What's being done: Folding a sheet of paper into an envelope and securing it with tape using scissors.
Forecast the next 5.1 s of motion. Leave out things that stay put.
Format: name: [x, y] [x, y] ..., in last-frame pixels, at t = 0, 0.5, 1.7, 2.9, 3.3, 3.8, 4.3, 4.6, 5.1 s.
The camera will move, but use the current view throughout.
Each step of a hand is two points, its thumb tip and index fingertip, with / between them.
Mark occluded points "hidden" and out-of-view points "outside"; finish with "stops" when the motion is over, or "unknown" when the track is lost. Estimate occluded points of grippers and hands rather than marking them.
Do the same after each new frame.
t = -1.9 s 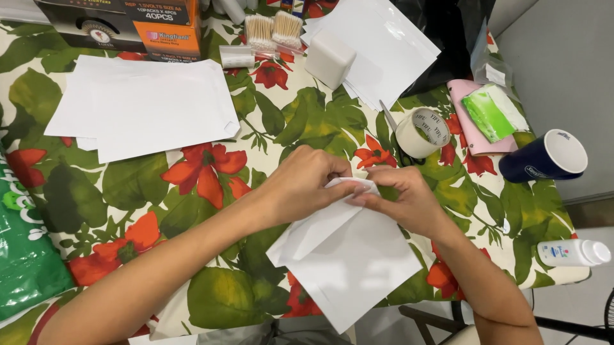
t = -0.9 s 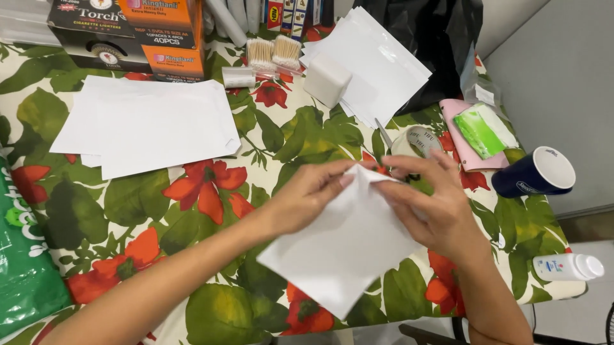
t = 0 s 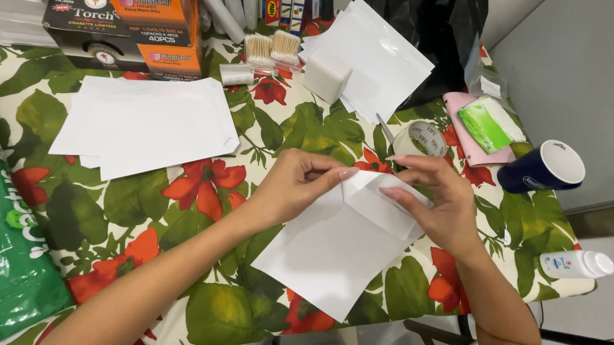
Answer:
white paper folded into an envelope: [338, 241] [326, 246] [339, 206] [345, 225] [343, 225] [340, 226] [350, 229] [349, 226] [351, 221]
left hand: [347, 167]/[356, 179] [353, 178]/[350, 189] [312, 171]/[307, 126] [303, 183]/[304, 188] [303, 194]/[306, 193] [299, 192]/[306, 187] [302, 196]/[311, 193] [297, 189]/[321, 181] [298, 211]/[310, 197]
right hand: [388, 192]/[399, 155] [379, 187]/[375, 169] [363, 163]/[364, 141] [354, 182]/[355, 162] [357, 181]/[357, 180] [359, 179]/[357, 175] [359, 178]/[359, 176] [360, 176]/[359, 171] [354, 184]/[351, 164]

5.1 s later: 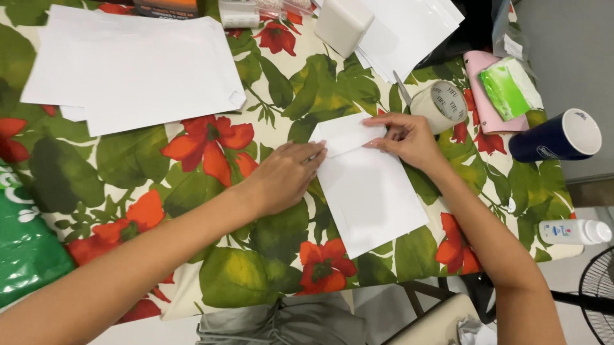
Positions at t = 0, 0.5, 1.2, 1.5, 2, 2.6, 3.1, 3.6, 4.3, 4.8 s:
white paper folded into an envelope: [366, 184] [366, 183] [365, 173] [366, 173] [369, 173] [369, 171] [370, 171] [374, 169] stops
left hand: [312, 173]/[324, 158] [309, 182]/[317, 159] [303, 180]/[315, 156] [305, 184]/[316, 162] [312, 189]/[318, 161] [319, 194]/[322, 154] [323, 194]/[321, 153] [318, 204]/[321, 165] [323, 199]/[327, 159] [325, 197]/[328, 163]
right hand: [370, 145]/[369, 124] [335, 153]/[334, 149] [332, 142]/[330, 133] [335, 146]/[332, 137] [331, 142]/[330, 134] [333, 147]/[331, 135] [333, 147]/[331, 135] [332, 148]/[332, 134] [331, 148]/[330, 133] [351, 129]/[350, 105]

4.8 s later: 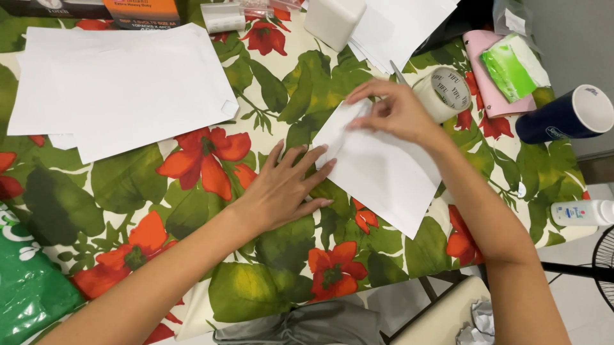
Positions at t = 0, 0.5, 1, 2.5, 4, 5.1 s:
white paper folded into an envelope: [379, 167] [383, 167] [383, 171] [383, 176] [381, 179] [378, 182]
left hand: [329, 202]/[329, 166] [328, 203]/[330, 164] [329, 206]/[330, 165] [336, 218]/[333, 161] stops
right hand: [351, 129]/[348, 104] [361, 112]/[362, 107] [360, 117]/[363, 109] [362, 125]/[370, 120] [366, 123]/[369, 121] [343, 179]/[340, 135]

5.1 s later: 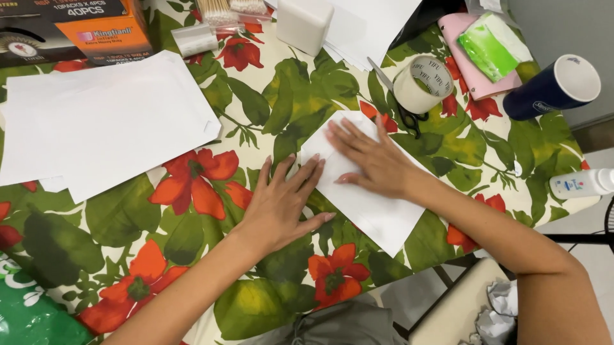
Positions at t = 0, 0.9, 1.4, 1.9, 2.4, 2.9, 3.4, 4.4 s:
white paper folded into an envelope: [367, 180] [367, 181] [349, 188] [312, 192] [305, 193] [318, 205] [314, 192] [328, 192]
left hand: [330, 216]/[319, 167] [331, 217]/[318, 165] [313, 193]/[306, 146] [278, 150]/[277, 145] [269, 146]/[271, 145] [289, 157]/[287, 147] [274, 150]/[269, 137] [264, 144]/[269, 129]
right hand: [333, 181]/[325, 138] [359, 146]/[365, 105] [351, 137]/[359, 119] [346, 152]/[351, 133] [359, 138]/[352, 128] [346, 145]/[343, 132] [353, 135]/[355, 115] [359, 137]/[369, 133]

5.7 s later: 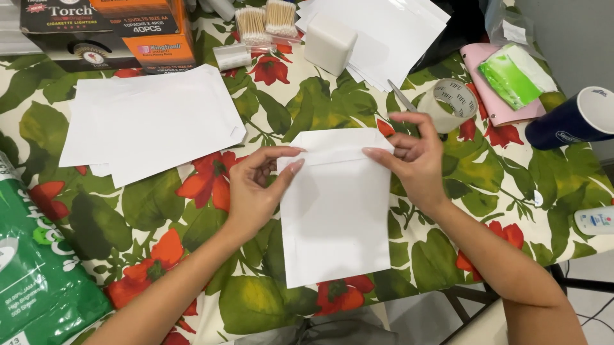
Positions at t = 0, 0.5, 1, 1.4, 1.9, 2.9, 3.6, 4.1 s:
white paper folded into an envelope: [335, 206] [325, 207] [330, 217] [336, 224] [335, 223] [332, 237] [335, 238] [335, 249]
left hand: [301, 164]/[299, 151] [292, 161]/[289, 136] [293, 164]/[294, 146] [291, 165]/[296, 153] [298, 170]/[303, 151] [313, 186]/[316, 173] [295, 171]/[315, 168] [316, 183]/[317, 188]
right hand: [373, 150]/[395, 118] [360, 160]/[360, 146] [356, 155]/[352, 139] [357, 155]/[353, 139] [369, 156]/[364, 148] [346, 181]/[343, 167] [351, 186]/[349, 169] [338, 196]/[334, 179]

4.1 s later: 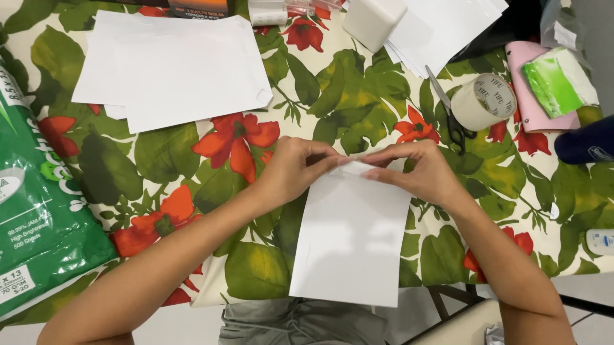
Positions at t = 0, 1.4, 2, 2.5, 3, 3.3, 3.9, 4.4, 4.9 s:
white paper folded into an envelope: [352, 231] [359, 237] [355, 228] [369, 212] [385, 220] [386, 219] [387, 215] [352, 234] [345, 250]
left hand: [343, 160]/[342, 166] [349, 168]/[350, 176] [337, 157]/[340, 165] [339, 152]/[342, 159] [338, 167]/[346, 162] [347, 171]/[357, 168] [344, 165]/[354, 164] [341, 162]/[353, 168] [349, 180]/[356, 186]
right hand: [364, 178]/[362, 159] [363, 181]/[362, 172] [390, 162]/[384, 158] [408, 145]/[400, 131] [437, 138]/[403, 114] [396, 157]/[392, 145] [433, 127]/[408, 135] [398, 178]/[389, 178] [358, 193]/[357, 197]

